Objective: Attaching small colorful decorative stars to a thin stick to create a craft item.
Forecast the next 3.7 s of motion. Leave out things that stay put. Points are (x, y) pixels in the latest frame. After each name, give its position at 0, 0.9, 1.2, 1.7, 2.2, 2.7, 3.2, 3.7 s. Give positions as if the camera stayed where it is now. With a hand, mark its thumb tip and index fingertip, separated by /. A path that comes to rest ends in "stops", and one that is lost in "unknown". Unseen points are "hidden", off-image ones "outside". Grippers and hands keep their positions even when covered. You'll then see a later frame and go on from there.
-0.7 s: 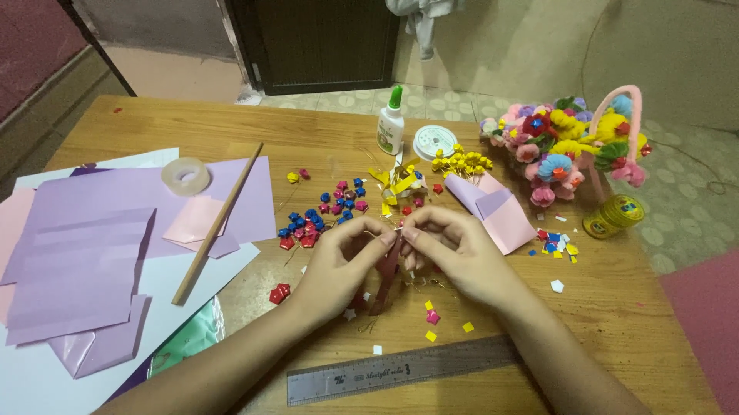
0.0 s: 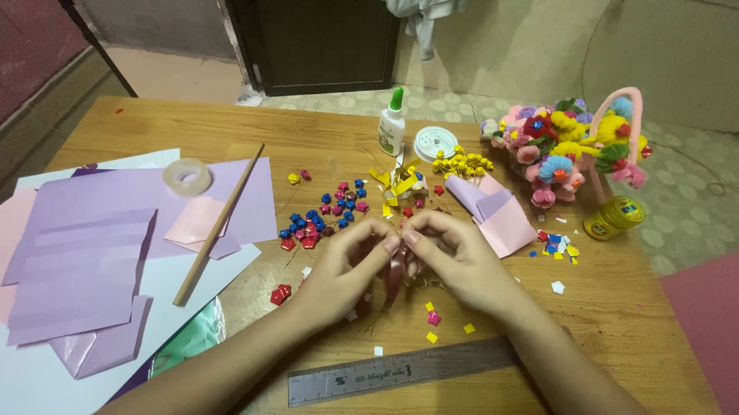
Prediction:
brown and white ribbon strip: (396, 267) (406, 235) (418, 222) (421, 212) (423, 212) (422, 209) stops
left hand: (399, 238)/(407, 246) (399, 245)/(400, 241) (378, 226)/(387, 218) (398, 235)/(399, 234) (401, 237)/(402, 236) (399, 235)/(407, 237) (400, 237)/(405, 236) (388, 234)/(394, 235)
right hand: (406, 236)/(393, 242) (414, 241)/(397, 250) (417, 232)/(408, 232) (413, 221)/(402, 230) (410, 227)/(403, 226) (413, 229)/(408, 228) (417, 228)/(410, 228) (413, 224)/(407, 223)

